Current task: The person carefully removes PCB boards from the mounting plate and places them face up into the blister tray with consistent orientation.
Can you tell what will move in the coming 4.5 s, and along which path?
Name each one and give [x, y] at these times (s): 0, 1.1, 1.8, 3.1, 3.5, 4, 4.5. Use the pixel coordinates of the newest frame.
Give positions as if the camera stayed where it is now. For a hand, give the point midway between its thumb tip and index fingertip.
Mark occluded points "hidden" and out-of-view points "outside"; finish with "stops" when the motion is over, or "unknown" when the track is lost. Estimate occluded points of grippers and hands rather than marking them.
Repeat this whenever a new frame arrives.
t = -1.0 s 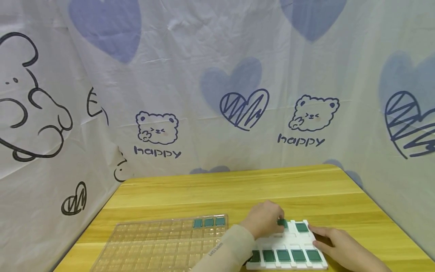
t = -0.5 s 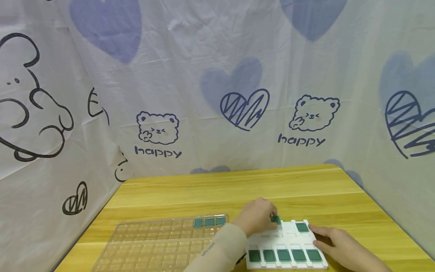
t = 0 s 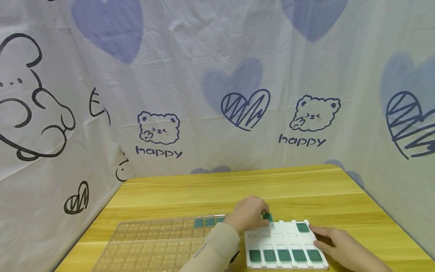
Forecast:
small green square PCB: [267, 217] [252, 216] [245, 217] [235, 219] [232, 222] [229, 224] [226, 226]
left hand: [265, 217] [249, 215] [242, 216] [233, 218] [229, 220] [227, 222] [226, 223]

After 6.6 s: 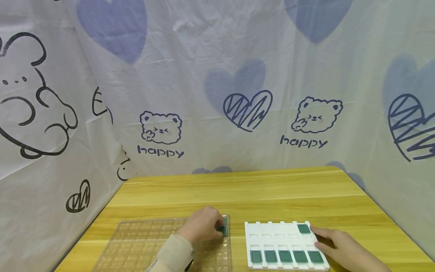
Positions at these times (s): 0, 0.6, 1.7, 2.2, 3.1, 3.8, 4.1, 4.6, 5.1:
left hand: [222, 228] [222, 228] [221, 228] [221, 228] [227, 224] [241, 219] [248, 219] [260, 218] [269, 219]

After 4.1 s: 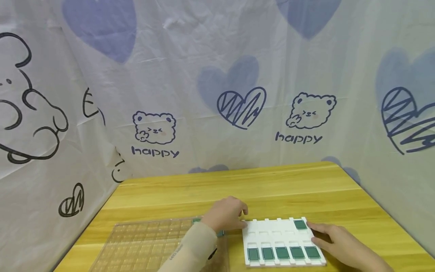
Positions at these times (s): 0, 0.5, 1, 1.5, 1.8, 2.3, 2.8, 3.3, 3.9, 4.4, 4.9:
left hand: [244, 217] [257, 216] [266, 217] [282, 217] [291, 219] [298, 222] stops

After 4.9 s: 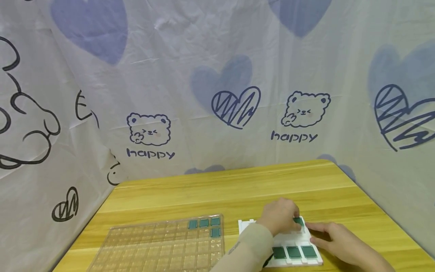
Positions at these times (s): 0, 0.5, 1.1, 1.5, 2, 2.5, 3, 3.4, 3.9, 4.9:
small green square PCB: [298, 221] [283, 220] [264, 218] [251, 216] [236, 216] [223, 219] [212, 220] [207, 223] [204, 229] [204, 232]
left hand: [294, 220] [278, 220] [260, 218] [248, 216] [235, 216] [225, 219] [212, 218] [208, 222] [204, 226] [205, 229]

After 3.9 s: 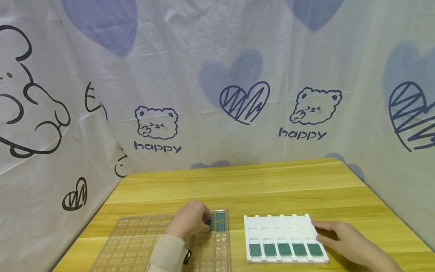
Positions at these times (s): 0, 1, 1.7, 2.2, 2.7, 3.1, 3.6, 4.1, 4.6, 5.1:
left hand: [209, 221] [210, 224] [213, 223] [230, 222] [248, 233] [253, 244] stops

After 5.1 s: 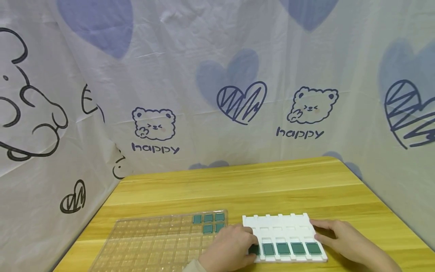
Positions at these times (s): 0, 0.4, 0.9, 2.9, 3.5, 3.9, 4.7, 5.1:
small green square PCB: [254, 249] [254, 249] [252, 247] [212, 224] [205, 224] [201, 225] [196, 227] [196, 228]
left hand: [252, 247] [252, 247] [249, 243] [215, 221] [208, 222] [204, 223] [198, 225] [198, 225]

